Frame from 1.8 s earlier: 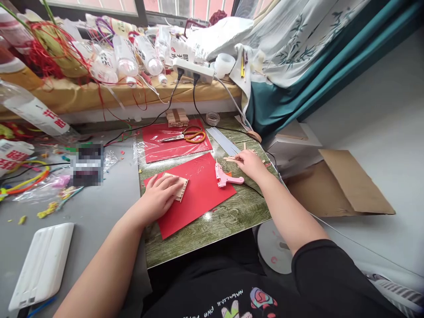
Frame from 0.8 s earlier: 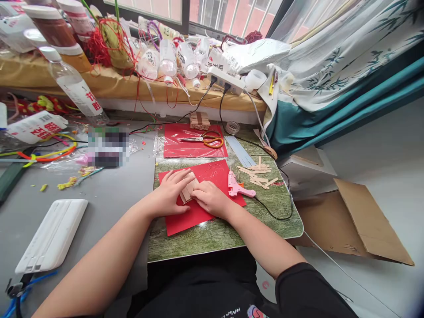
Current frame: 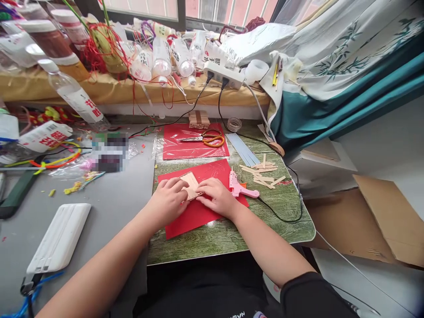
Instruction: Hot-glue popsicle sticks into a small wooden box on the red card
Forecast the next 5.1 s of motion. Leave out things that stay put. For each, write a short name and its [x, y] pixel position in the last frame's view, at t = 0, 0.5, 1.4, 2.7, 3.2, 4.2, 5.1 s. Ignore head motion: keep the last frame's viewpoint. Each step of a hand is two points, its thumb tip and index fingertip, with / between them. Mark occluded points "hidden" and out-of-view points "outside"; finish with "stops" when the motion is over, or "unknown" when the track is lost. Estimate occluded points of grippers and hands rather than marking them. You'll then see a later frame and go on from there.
left hand: [187, 198]/[184, 202] [182, 202]/[180, 206] [181, 198]/[180, 202] [182, 199]/[181, 203] [182, 199]/[180, 203] [179, 199]/[178, 202] [176, 201]/[177, 200]

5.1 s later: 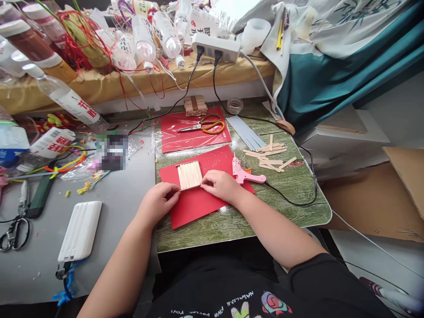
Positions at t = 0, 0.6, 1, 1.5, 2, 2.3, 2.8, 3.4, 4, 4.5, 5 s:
square popsicle stick panel: [189, 175] [190, 175] [190, 174] [190, 175] [193, 178] [195, 183] [191, 184] stops
single popsicle stick: [191, 187] [191, 187] [192, 186] [192, 187] [191, 191] [188, 194] [184, 195] [182, 198] [178, 199] [179, 193] [181, 191]
left hand: [178, 194]/[180, 192] [179, 191]/[179, 193] [178, 192]/[179, 194] [179, 191]/[180, 191] [177, 191]/[178, 192] [177, 190]/[181, 187] [178, 188]/[179, 184] [179, 195]/[175, 185] [182, 207]/[177, 185] [183, 203]/[178, 181] [183, 201]/[179, 182]
right hand: [203, 185]/[204, 186] [204, 185]/[206, 187] [204, 184]/[206, 186] [205, 185]/[207, 187] [204, 192]/[207, 196] [199, 206]/[201, 206] [196, 203]/[191, 191] [194, 203]/[191, 190] [198, 200]/[193, 192] [191, 209]/[179, 200] [192, 209]/[180, 197]

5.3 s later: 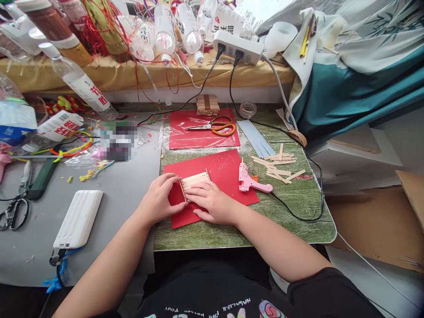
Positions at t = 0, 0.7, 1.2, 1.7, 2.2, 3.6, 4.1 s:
right hand: [194, 210]/[184, 197] [195, 209]/[184, 200] [193, 206]/[182, 203] [193, 206]/[184, 203] [194, 206]/[186, 204] [194, 207]/[182, 202] [197, 202]/[185, 198]

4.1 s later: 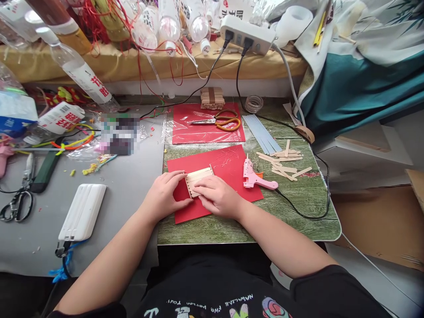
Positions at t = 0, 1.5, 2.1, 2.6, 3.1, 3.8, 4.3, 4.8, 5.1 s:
pink hot glue gun: [254, 178] [253, 177] [257, 176] [210, 176] [207, 174] [204, 175] stops
right hand: [201, 197]/[190, 194] [261, 189]/[255, 171] [262, 187]/[255, 166] [210, 187]/[206, 182] [202, 184]/[199, 181] [205, 187]/[206, 187] [203, 188]/[202, 186] [204, 187]/[193, 184] [203, 187]/[191, 183]

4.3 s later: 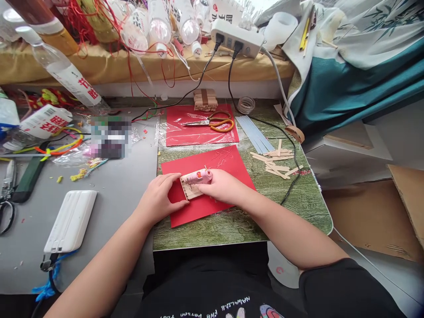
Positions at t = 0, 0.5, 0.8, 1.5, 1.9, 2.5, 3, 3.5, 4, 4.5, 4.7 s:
right hand: [199, 190]/[197, 188] [200, 189]/[188, 186] [198, 189]/[186, 185] [196, 188]/[191, 187] [196, 189]/[189, 187] [197, 188]/[193, 190] [196, 188]/[188, 188] [196, 191]/[189, 187] [197, 191]/[192, 189] stops

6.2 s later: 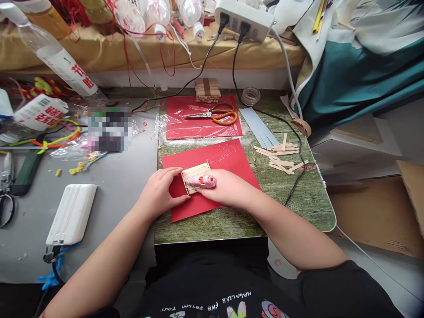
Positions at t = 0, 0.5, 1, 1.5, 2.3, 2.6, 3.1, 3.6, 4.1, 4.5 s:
right hand: [199, 189]/[199, 193] [199, 189]/[193, 187] [200, 187]/[193, 187] [199, 188]/[192, 186] [202, 192]/[199, 192] [200, 190]/[196, 191] [201, 189]/[198, 191] [201, 188]/[198, 191] [200, 189]/[197, 191] [203, 195]/[203, 196]

